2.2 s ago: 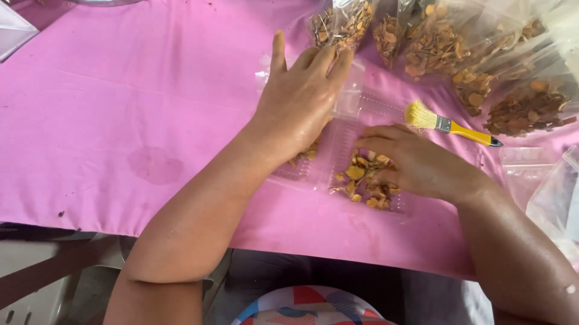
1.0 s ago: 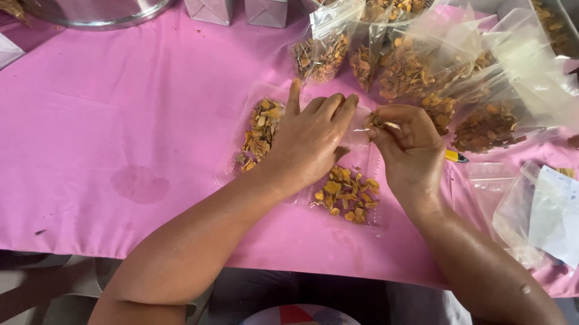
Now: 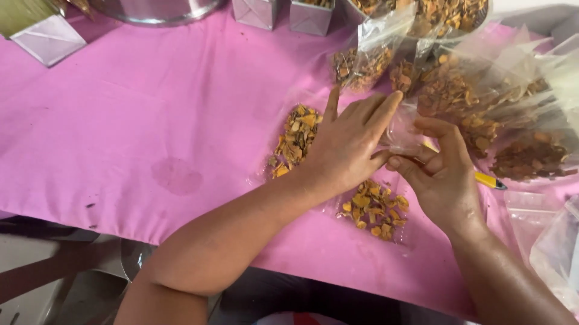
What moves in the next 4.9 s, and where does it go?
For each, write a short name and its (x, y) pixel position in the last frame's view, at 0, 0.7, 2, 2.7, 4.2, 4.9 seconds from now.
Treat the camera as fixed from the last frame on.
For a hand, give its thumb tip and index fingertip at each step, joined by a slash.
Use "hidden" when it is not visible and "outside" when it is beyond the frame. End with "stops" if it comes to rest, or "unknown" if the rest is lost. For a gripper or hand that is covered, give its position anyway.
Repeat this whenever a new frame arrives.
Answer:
small clear zip bag: (398, 126) (390, 92) (386, 121) (389, 147) (379, 76) (369, 94)
left hand: (392, 156)/(399, 89) (409, 122)/(397, 47) (345, 127)/(383, 95) (381, 168)/(399, 117) (390, 114)/(378, 40) (345, 107)/(370, 67)
right hand: (394, 159)/(419, 128) (375, 174)/(394, 120) (405, 147)/(410, 137) (406, 157)/(405, 137) (373, 183)/(368, 160) (357, 186)/(348, 183)

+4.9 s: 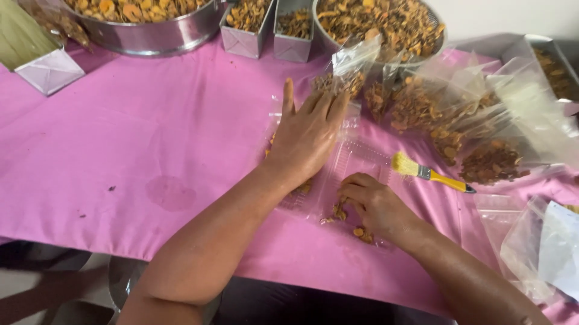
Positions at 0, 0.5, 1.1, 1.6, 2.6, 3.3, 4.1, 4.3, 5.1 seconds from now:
small clear zip bag: (347, 117) (374, 152) (378, 154) (348, 106) (376, 158) (335, 112) (364, 119) (366, 122) (371, 138)
small pile of dried turmeric slices: (351, 219) (365, 225) (365, 225) (363, 222) (354, 222) (354, 222) (362, 212) (356, 218) (360, 219)
left hand: (328, 129)/(346, 95) (358, 173)/(375, 127) (387, 172)/(378, 114) (367, 127)/(343, 71) (368, 179)/(381, 133) (342, 99)/(328, 75) (366, 148)/(359, 88) (355, 148)/(362, 94) (369, 165)/(368, 106)
right hand: (344, 201)/(335, 199) (390, 158)/(401, 147) (432, 151)/(425, 149) (382, 230)/(364, 217) (389, 159)/(395, 152) (345, 215)/(341, 184) (362, 199)/(346, 184) (353, 210)/(337, 198) (407, 136)/(415, 120)

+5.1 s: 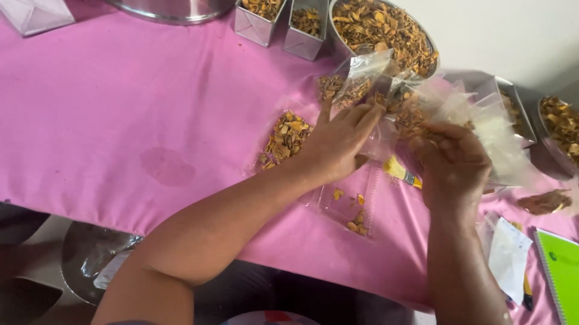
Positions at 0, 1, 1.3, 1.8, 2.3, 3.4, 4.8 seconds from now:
small clear zip bag: (378, 140) (367, 111) (365, 114) (362, 118) (358, 122) (374, 121) (368, 98)
small pile of dried turmeric slices: (355, 212) (355, 212) (355, 212) (355, 212) (348, 206) (353, 205) (356, 109)
left hand: (371, 164)/(383, 109) (382, 117)/(368, 84) unknown
right hand: (414, 142)/(424, 128) (416, 151)/(420, 139) (369, 233)/(360, 200) (382, 207)/(368, 211) (355, 214)/(341, 199) (358, 210)/(346, 206) (414, 149)/(408, 139)

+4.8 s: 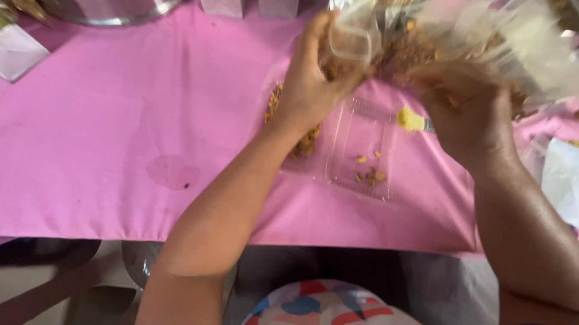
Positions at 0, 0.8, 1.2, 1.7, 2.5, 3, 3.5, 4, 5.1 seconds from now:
small clear zip bag: (350, 45) (345, 61) (351, 64) (359, 63) (364, 71) (362, 72) (355, 61) (355, 66) (361, 63)
small pile of dried turmeric slices: (339, 63) (336, 70) (344, 74) (345, 75) (351, 79) (351, 80) (345, 73) (345, 77) (348, 77)
left hand: (371, 69)/(345, 17) (371, 69)/(348, 43) (375, 77)/(350, 38) (375, 85)/(350, 21) (375, 94)/(362, 28) (375, 95)/(364, 41) (376, 80)/(347, 25) (375, 83)/(351, 34) (379, 89)/(353, 23)
right hand: (421, 90)/(411, 81) (371, 169)/(363, 170) (370, 180)/(360, 170) (370, 173)/(359, 172) (389, 150)/(384, 153) (383, 69)/(381, 46) (379, 170)/(370, 165) (381, 174)/(379, 178) (397, 113)/(393, 121)

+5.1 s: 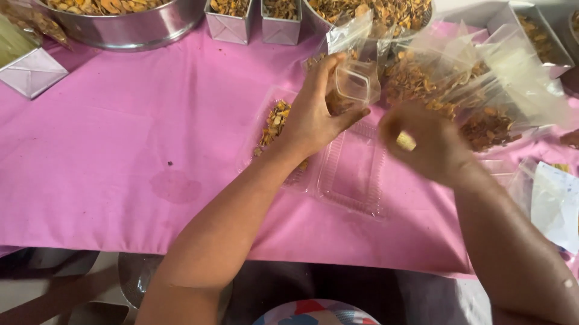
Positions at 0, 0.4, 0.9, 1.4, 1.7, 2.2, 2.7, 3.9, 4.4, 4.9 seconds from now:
small clear zip bag: (351, 90) (354, 91) (374, 109) (380, 127) (380, 129) (379, 136) (392, 126) (429, 88) (412, 92) outside
small pile of dried turmeric slices: (340, 102) (344, 104) (365, 124) (373, 139) (378, 138) (377, 143) (389, 133) (418, 100) (397, 97) outside
left hand: (368, 113)/(343, 55) (370, 112)/(348, 62) (374, 114)/(366, 91) (379, 118)/(375, 110) (378, 120)/(373, 113) (382, 126)/(375, 122) (374, 120)/(373, 114) (358, 103)/(359, 94) (362, 116)/(360, 109) (395, 169)/(402, 162)
right hand: (385, 136)/(383, 143) (375, 74)/(378, 47) (397, 108)/(392, 101) (372, 122)/(374, 109) (378, 117)/(382, 109) (384, 123)/(387, 124) (396, 117)/(386, 111) (457, 90)/(438, 89) (429, 105)/(425, 102) outside

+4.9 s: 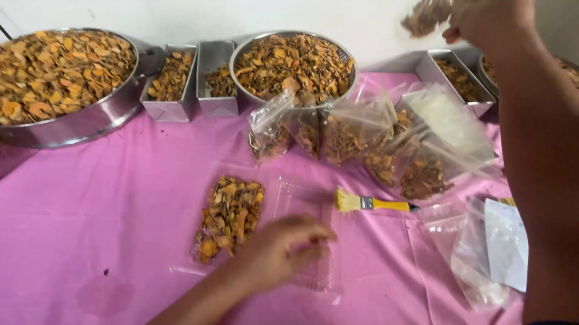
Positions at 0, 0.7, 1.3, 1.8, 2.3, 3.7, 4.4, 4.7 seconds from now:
small clear zip bag: (429, 16) (401, 76) (400, 79) hidden hidden hidden hidden hidden
yellow paintbrush: (374, 203) (374, 203) (374, 203) (374, 203) (370, 199) (270, 196) (272, 184) (273, 184)
clear plastic clamshell container: (270, 226) (270, 226) (270, 226) (270, 226) (282, 217) (304, 227) stops
small pile of dried turmeric slices: (425, 18) (396, 81) (396, 85) hidden hidden hidden hidden hidden
large pile of dried turmeric slices: (229, 217) (229, 217) (229, 217) (229, 217) (238, 223) (271, 234) stops
left hand: (327, 251)/(335, 242) (314, 302)/(324, 293) (332, 312)/(339, 299) (278, 307)/(285, 292) (199, 268)/(190, 229) (224, 287)/(222, 238) stops
right hand: (469, 11)/(458, 8) (409, 74)/(413, 61) (423, 67)/(423, 57) (401, 226)/(391, 210) (369, 197)/(365, 199) (277, 201)/(264, 205) (275, 193)/(274, 191) (277, 191)/(267, 189)

